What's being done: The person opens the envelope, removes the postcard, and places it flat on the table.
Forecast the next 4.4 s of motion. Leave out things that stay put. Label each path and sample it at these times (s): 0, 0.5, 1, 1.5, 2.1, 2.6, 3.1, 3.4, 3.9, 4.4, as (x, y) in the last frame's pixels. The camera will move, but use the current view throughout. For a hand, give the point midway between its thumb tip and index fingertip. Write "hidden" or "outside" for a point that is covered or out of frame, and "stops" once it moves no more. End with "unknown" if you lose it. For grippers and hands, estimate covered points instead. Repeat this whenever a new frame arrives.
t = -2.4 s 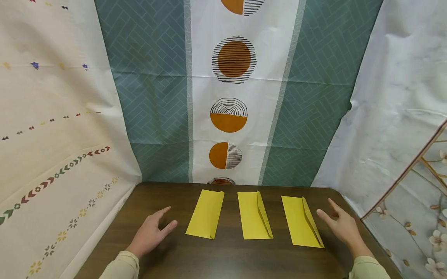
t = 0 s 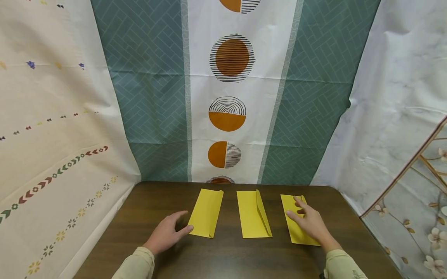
left hand: (188, 220) (189, 221) (189, 222) (189, 222) (190, 221) (193, 222) (196, 222) (198, 222) (201, 222) (201, 227)
right hand: (290, 205) (279, 206) (273, 207) (267, 208) (261, 207) (251, 208) (238, 210) (232, 213) (222, 217) (217, 218)

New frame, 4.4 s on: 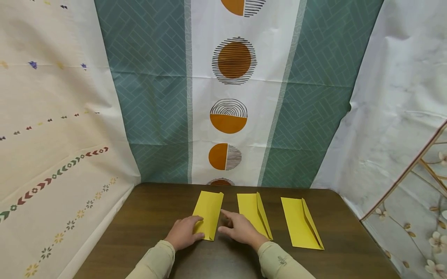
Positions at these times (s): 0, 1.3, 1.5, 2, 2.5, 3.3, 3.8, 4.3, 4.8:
right hand: (218, 220) (208, 219) (207, 219) (208, 220) stops

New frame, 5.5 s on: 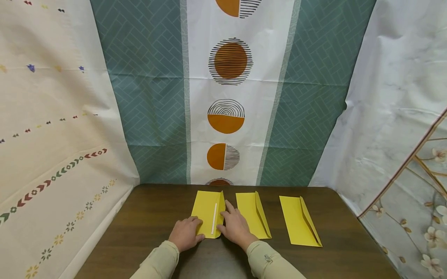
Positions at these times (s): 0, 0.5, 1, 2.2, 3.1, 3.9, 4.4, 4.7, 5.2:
left hand: (201, 230) (202, 231) (202, 231) (207, 226) (207, 223) (205, 221) stops

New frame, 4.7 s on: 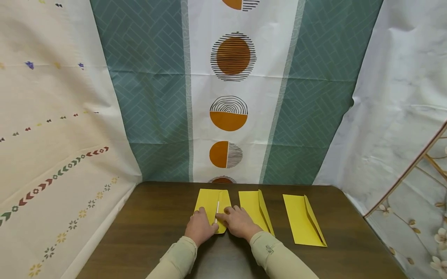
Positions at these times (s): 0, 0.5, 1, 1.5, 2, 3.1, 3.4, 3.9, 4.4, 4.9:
right hand: (217, 220) (215, 220) (216, 222) (219, 220) (215, 217) (215, 213) stops

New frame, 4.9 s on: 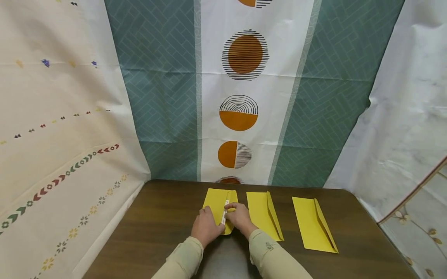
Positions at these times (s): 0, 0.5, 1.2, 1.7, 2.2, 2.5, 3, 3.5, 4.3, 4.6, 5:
white postcard with red design: (225, 214) (226, 214) (227, 215) (228, 216) (230, 216) (232, 217) (235, 217) (242, 218) (237, 234) (233, 243) (224, 258)
left hand: (214, 220) (214, 220) (215, 222) (215, 223) (215, 223) (214, 223) (214, 223) (214, 223) (207, 218) (205, 219) (201, 217)
right hand: (223, 213) (225, 214) (229, 215) (233, 216) (237, 216) (239, 216) (244, 217) (251, 219) (247, 233) (243, 242) (235, 255)

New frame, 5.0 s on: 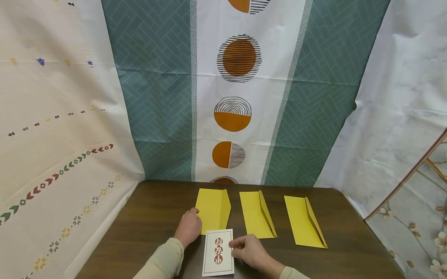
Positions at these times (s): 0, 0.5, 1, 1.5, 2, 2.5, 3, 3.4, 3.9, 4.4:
white postcard with red design: (219, 252) (217, 262) (217, 260) (213, 261) (208, 260) (207, 261) (208, 252) stops
left hand: (196, 216) (196, 217) (196, 217) (196, 218) (195, 217) (197, 215) (224, 206) (249, 211) (257, 222) (255, 226)
right hand: (229, 252) (226, 263) (225, 262) (223, 260) (212, 270) (217, 260) (248, 223) (261, 209) stops

